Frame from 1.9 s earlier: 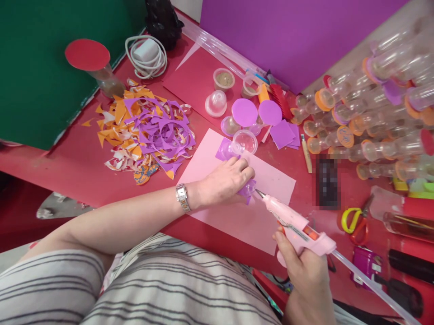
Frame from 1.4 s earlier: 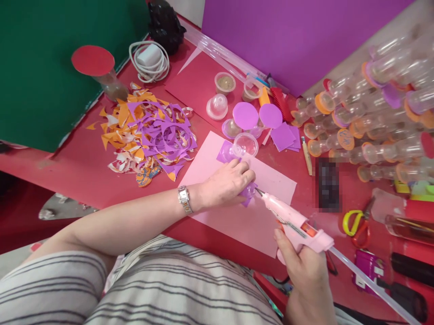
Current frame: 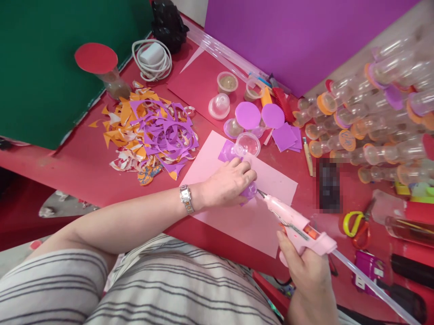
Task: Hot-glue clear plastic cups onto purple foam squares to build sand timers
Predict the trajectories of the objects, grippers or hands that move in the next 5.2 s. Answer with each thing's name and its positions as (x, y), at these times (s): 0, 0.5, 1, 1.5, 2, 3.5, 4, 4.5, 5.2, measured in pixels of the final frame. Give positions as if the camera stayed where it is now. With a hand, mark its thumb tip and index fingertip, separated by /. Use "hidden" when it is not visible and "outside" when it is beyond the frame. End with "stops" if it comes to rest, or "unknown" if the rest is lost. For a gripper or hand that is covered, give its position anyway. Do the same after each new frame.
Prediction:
left hand: (245, 198)/(248, 182) (249, 194)/(249, 184) stops

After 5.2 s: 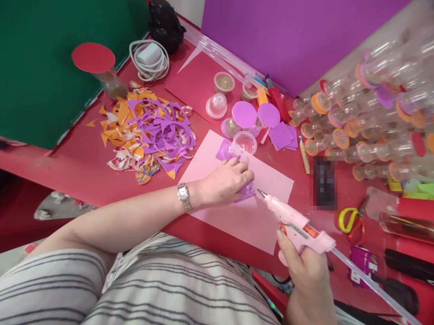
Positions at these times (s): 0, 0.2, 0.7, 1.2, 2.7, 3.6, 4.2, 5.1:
pink hot glue gun: (297, 226) (301, 226) (296, 218) (291, 211) (286, 186) stops
clear plastic cup: (216, 105) (216, 105) (216, 105) (216, 105) (216, 105) (213, 98) (246, 119) (269, 201)
left hand: (246, 191)/(246, 183) (245, 192)/(245, 183) (243, 198)/(242, 180) (238, 193)/(240, 182) (207, 160)/(210, 158) (211, 94)/(215, 87) (252, 128)/(230, 109) (260, 210)/(268, 188)

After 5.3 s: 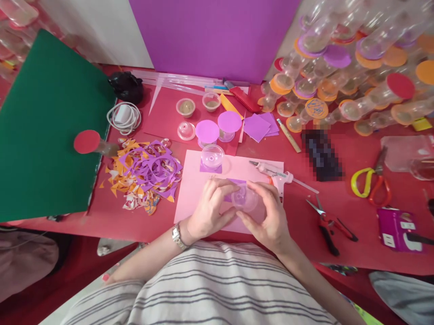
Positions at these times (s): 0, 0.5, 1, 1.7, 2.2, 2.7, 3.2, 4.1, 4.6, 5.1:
clear plastic cup: (245, 198) (244, 193) (243, 191) (242, 191) (242, 190) (242, 191) (242, 191) (259, 189) (260, 189) (240, 191)
purple foam square with attached clear cup: (235, 191) (234, 191) (234, 191) (234, 191) (233, 191) (233, 192) (233, 191) (245, 188) (245, 188) (234, 190)
left hand: (241, 207)/(241, 189) (240, 203)/(240, 186) (240, 201)/(238, 184) (239, 200)/(238, 185) (239, 201)/(238, 185) (239, 201)/(238, 184) (240, 200)/(238, 185) (242, 205)/(239, 177) (240, 204)/(240, 178) (234, 199)/(233, 175)
right hand: (239, 208)/(246, 182) (240, 204)/(246, 179) (239, 201)/(244, 177) (239, 200)/(243, 177) (239, 200)/(242, 177) (239, 201)/(243, 178) (238, 201)/(242, 179) (261, 200)/(267, 180) (257, 200)/(271, 174) (235, 200)/(243, 180)

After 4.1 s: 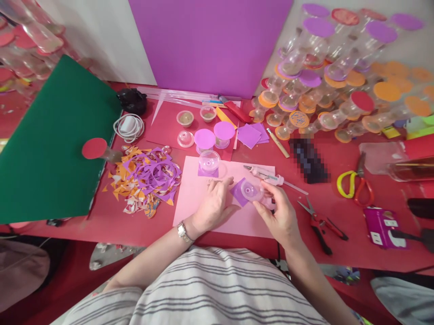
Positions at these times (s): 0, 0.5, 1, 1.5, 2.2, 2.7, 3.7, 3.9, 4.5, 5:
clear plastic cup: (252, 190) (253, 189) (236, 192) (238, 194) (233, 191) (232, 191) (243, 184) (243, 182) (245, 185) (241, 181)
purple foam square with attached clear cup: (241, 192) (242, 192) (231, 194) (233, 197) (230, 198) (233, 199) (236, 191) (236, 190) (238, 193) (232, 190)
left hand: (238, 208)/(235, 180) (236, 206)/(235, 181) (231, 201)/(229, 179) (229, 200)/(231, 180) (229, 197)/(229, 179) (228, 198)/(230, 179) (240, 194)/(238, 177) (244, 195)/(239, 180) (247, 197)/(241, 184) (247, 195)/(240, 181)
right hand: (255, 200)/(260, 182) (252, 200)/(263, 176) (231, 201)/(238, 181) (234, 207)/(249, 176) (266, 200)/(269, 196) (302, 175)/(305, 167) (323, 171)/(320, 156) (319, 170)/(315, 155) (318, 169)/(316, 155) (319, 159)/(324, 148)

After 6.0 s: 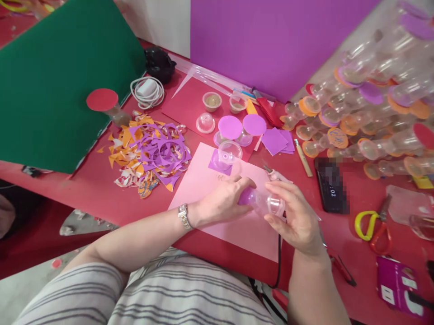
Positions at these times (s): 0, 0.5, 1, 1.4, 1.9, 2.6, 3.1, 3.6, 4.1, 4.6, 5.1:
clear plastic cup: (271, 204) (270, 202) (271, 205) (270, 203) (271, 203) (271, 206) (268, 204) (259, 204) (258, 197) (259, 196) (250, 193)
purple foam square with attached clear cup: (248, 196) (248, 195) (250, 198) (249, 197) (249, 197) (248, 199) (251, 192) (264, 187) (257, 193) (255, 193) (246, 193)
left hand: (248, 207)/(254, 192) (249, 206)/(255, 189) (251, 209)/(257, 193) (253, 210)/(256, 194) (253, 211)/(255, 193) (249, 212)/(252, 195) (269, 214)/(263, 192) (274, 218)/(266, 189) (270, 212)/(262, 190) (266, 209)/(254, 192) (252, 203)/(250, 192)
right hand: (264, 215)/(266, 185) (262, 214)/(263, 185) (261, 223)/(268, 180) (260, 213)/(265, 181) (263, 218)/(268, 179) (269, 213)/(262, 187) (300, 200)/(294, 180) (274, 193)/(268, 205) (271, 195)/(263, 202) (280, 189)/(267, 181) (277, 184)/(272, 180)

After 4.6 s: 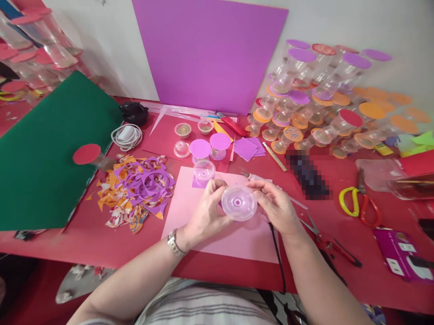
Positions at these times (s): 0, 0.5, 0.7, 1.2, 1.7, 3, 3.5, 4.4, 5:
clear plastic cup: (239, 203) (236, 202) (237, 201) (239, 202) (239, 202) (243, 197) (243, 197) (245, 197) (246, 195)
left hand: (246, 214)/(235, 200) (239, 211)/(235, 201) (238, 210)/(234, 204) (235, 211)/(232, 205) (232, 212)/(231, 205) (234, 207)/(229, 190) (237, 209)/(229, 200) (239, 211)/(229, 200) (235, 203)/(229, 198)
right hand: (252, 192)/(245, 188) (252, 188)/(249, 185) (252, 189)/(249, 186) (250, 200)/(243, 190) (234, 212)/(234, 185) (237, 207)/(239, 181) (238, 209)/(240, 180) (239, 207)/(239, 179) (238, 203)/(244, 177)

